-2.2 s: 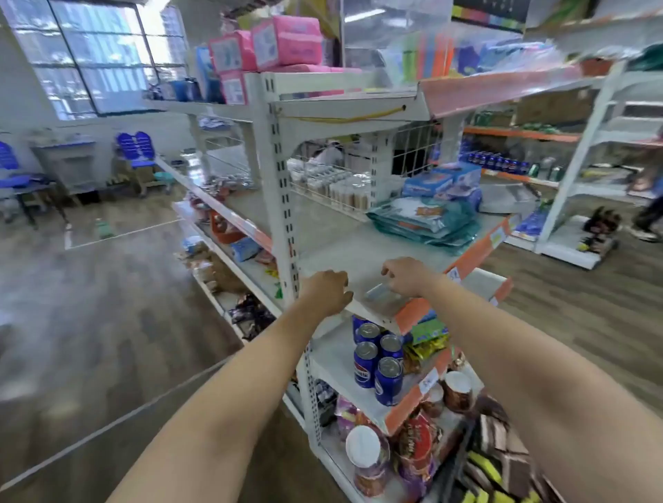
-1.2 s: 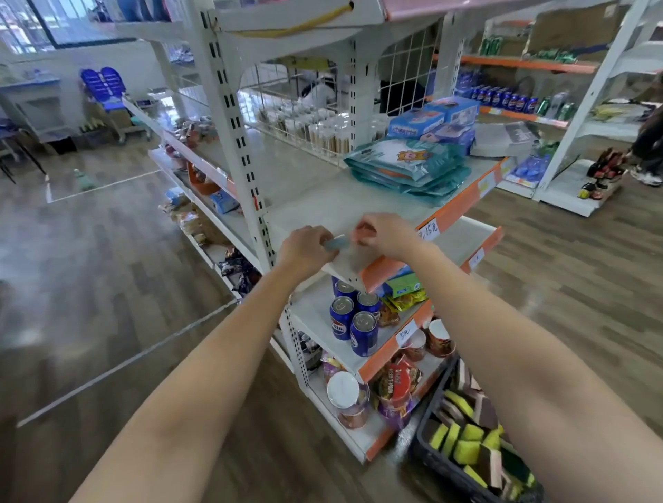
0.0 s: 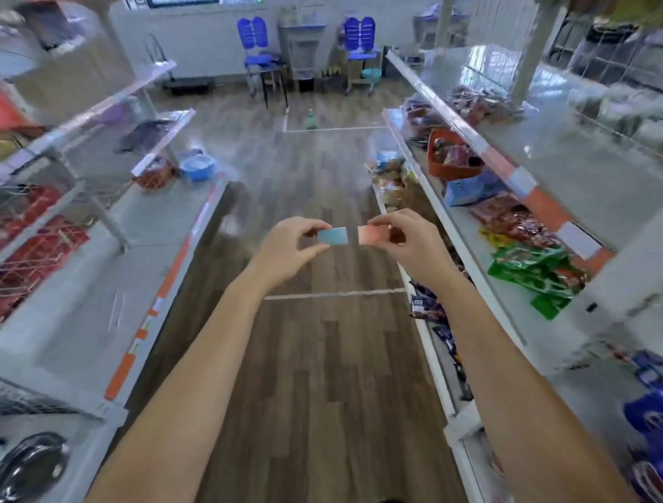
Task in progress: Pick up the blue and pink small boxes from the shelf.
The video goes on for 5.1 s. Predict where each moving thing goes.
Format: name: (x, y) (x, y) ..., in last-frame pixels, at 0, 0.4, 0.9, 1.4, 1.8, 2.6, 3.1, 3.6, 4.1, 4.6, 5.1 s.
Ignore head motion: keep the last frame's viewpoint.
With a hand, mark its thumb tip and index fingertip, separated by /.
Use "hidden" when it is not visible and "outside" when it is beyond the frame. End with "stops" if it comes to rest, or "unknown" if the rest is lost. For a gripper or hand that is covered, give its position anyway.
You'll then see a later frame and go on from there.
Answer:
small light blue box: (333, 236) (316, 169) (324, 111) (329, 79) (341, 62) (365, 32) (387, 32) (402, 38) stops
small pink box: (373, 235) (341, 168) (343, 110) (343, 78) (352, 63) (374, 35) (395, 36) (403, 45) (400, 52) stops
left hand: (326, 246)/(330, 228) (309, 173)/(314, 161) (319, 113)/(323, 105) (325, 79)/(329, 74) (338, 63)/(341, 58) (362, 34)/(365, 30) (384, 35)/(388, 30) (399, 40)/(404, 37) (401, 41)/(406, 39) stops
right hand: (371, 243)/(368, 223) (338, 171)/(336, 159) (339, 112)/(339, 104) (340, 79)/(341, 72) (350, 63)/(351, 58) (370, 33)/(374, 31) (391, 35)/(395, 31) (399, 42)/(404, 40) (397, 46)/(401, 48) stops

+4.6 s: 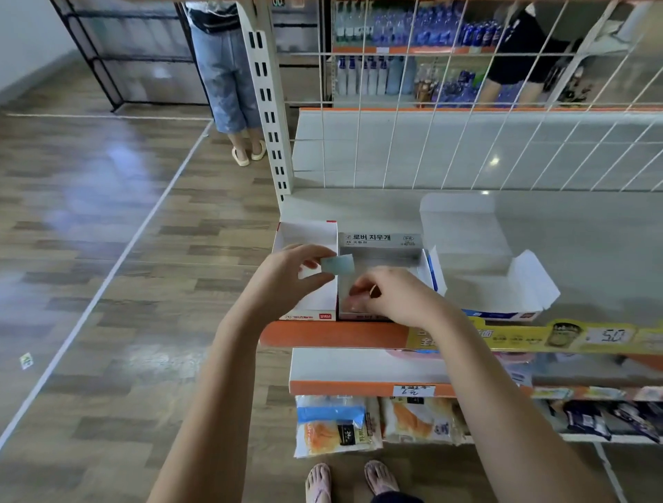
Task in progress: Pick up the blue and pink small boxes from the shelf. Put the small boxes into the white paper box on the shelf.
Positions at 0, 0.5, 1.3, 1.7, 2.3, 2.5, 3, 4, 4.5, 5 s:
small light blue box: (338, 264) (334, 260) (344, 256) (380, 266) (392, 298) (390, 300) (386, 306) (386, 306) hidden hidden
left hand: (329, 275)/(335, 255) (326, 271)/(331, 251) (336, 264)/(340, 245) (372, 273)/(377, 254) (388, 299)/(391, 286) (383, 302)/(389, 289) (398, 294)/(405, 294) (404, 247)/(403, 246) outside/(646, 252) outside
right hand: (352, 299)/(348, 290) (352, 299)/(345, 298) (351, 298)/(349, 291) (412, 265)/(406, 252) (415, 269)/(409, 255) (412, 269)/(407, 256) (409, 268)/(405, 257) (426, 239)/(414, 220) outside outside

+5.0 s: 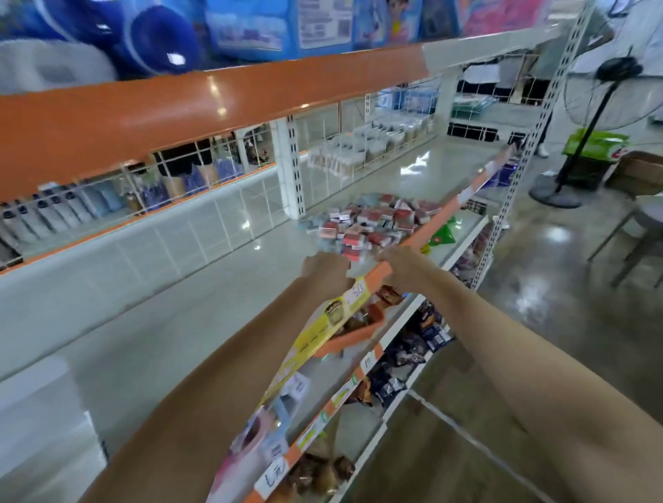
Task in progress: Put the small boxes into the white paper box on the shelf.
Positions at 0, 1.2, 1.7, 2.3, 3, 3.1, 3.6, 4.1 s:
small red and white box: hidden (337, 238) (336, 243) (329, 243) (325, 240) (324, 239) (316, 244) (316, 246)
small red and white box: hidden (371, 221) (361, 230) (353, 233) (347, 237) stops
left hand: (352, 278)/(346, 265) (349, 235)/(342, 226) (324, 242)/(333, 243) (322, 244)/(326, 242) (327, 243)/(320, 237) (325, 241)/(317, 234) (322, 251)/(310, 239) (316, 259)/(310, 240)
right hand: (387, 276)/(381, 256) (367, 228)/(360, 217) (356, 223)/(354, 227) (352, 227)/(350, 229) (348, 237)/(338, 235) (347, 235)/(338, 231) (345, 247)/(336, 236) (346, 231)/(346, 244)

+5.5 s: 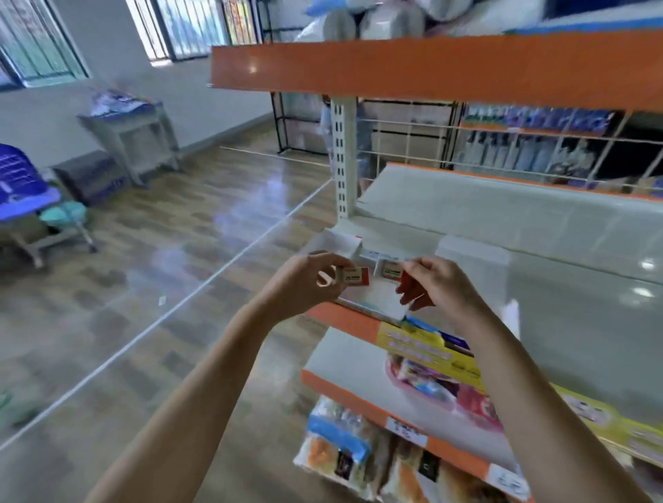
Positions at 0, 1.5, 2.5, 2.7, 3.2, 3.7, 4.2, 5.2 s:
small red and white box: (353, 277) (284, 242) (297, 240) (308, 255) (316, 278) (317, 282) stops
small red and white box: (394, 271) (300, 277) (304, 285) stops
left hand: (339, 286)/(350, 268) (282, 249)/(295, 239) (295, 247)/(307, 237) (305, 260)/(321, 252) (318, 283)/(331, 280) (320, 282)/(329, 284) (323, 280)/(332, 284) (357, 249)/(367, 248)
right hand: (402, 262)/(398, 279) (301, 263)/(303, 272) (310, 261)/(313, 260) (329, 253)/(332, 251) (329, 263)/(334, 261) (328, 264)/(336, 263) (330, 267)/(337, 265) (365, 256)/(371, 247)

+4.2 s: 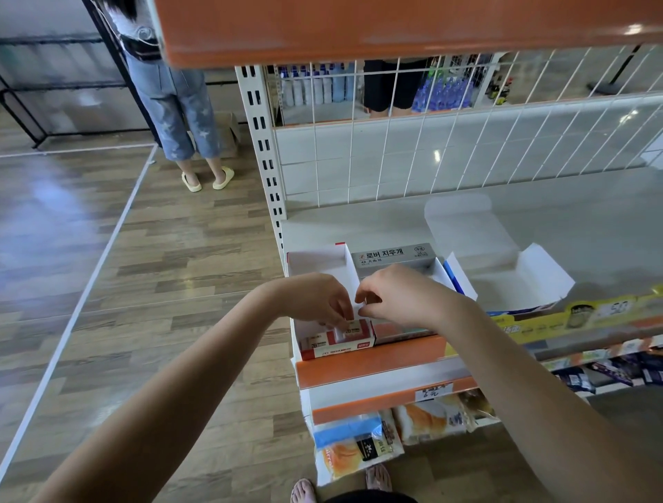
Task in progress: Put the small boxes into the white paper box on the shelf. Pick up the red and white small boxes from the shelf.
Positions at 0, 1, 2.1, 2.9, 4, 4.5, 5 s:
left hand: (348, 323)/(353, 318) (380, 265)/(378, 255) outside outside outside outside outside
right hand: (356, 304)/(352, 294) (397, 269)/(386, 253) outside outside outside outside outside

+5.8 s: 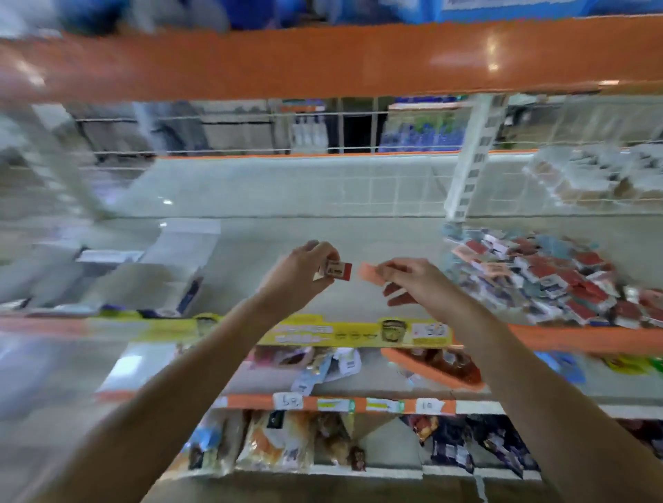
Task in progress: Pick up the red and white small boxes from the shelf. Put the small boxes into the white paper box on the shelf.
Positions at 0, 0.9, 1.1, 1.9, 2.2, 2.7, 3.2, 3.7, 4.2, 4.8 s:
small red and white box: (337, 271) (17, 287) (19, 267) (23, 275) (30, 280) (41, 288) (42, 293) (42, 294) hidden hidden
small pink box: (373, 274) (45, 266) (52, 258) (61, 291) (66, 295) (65, 296) (65, 296) (65, 296) (65, 296) hidden
left hand: (329, 278)/(334, 260) (12, 295)/(14, 274) (15, 277)/(15, 261) (15, 281)/(27, 266) (21, 283)/(36, 270) (35, 292)/(52, 279) (39, 288)/(54, 286) (38, 289)/(53, 287) (142, 239)/(162, 221) (435, 317)/(449, 292)
right hand: (378, 268)/(373, 272) (62, 255)/(55, 260) (60, 249)/(62, 253) (66, 286)/(78, 289) (70, 289)/(80, 289) (53, 271)/(74, 283) (54, 274)/(70, 285) (52, 274)/(69, 285) (157, 238)/(173, 222) (486, 336)/(488, 314)

